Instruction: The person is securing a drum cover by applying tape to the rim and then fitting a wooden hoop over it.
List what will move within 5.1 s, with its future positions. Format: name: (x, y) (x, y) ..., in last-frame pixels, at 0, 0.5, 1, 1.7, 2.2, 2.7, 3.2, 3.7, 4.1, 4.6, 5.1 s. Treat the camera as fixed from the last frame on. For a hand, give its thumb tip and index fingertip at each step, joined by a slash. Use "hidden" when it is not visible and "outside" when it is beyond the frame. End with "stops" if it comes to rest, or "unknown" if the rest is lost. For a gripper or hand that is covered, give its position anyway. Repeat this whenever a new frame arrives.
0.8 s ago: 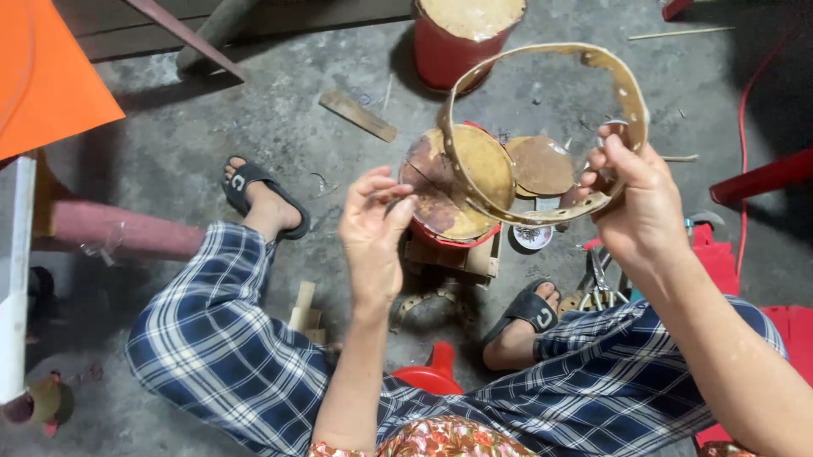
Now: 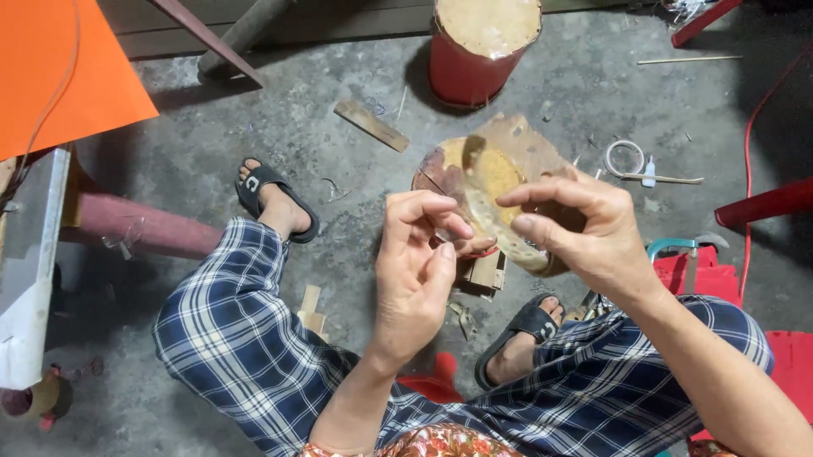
tan perforated hoop strip: (518, 193) (535, 172) (519, 164) (526, 172) (508, 212) (485, 229) (478, 212) (501, 161) (481, 193) (475, 179) (477, 190)
left hand: (451, 241)/(452, 207) (482, 238)/(496, 206) (449, 221)/(441, 186) (502, 229)/(499, 230) (368, 182)/(365, 185) (417, 179)/(427, 156) (411, 172)/(386, 140) (446, 198)/(389, 157) (407, 156)/(402, 136) (424, 139)/(420, 128) (427, 153)/(424, 140)
right hand: (515, 219)/(508, 203) (514, 228)/(521, 228) (517, 221)/(519, 221) (512, 226)/(513, 226) (541, 215)/(550, 160) (543, 233)/(537, 146) (565, 180)/(543, 156) (543, 180)/(559, 153) (559, 144)/(557, 128) (555, 140)/(542, 142) (547, 155)/(530, 164)

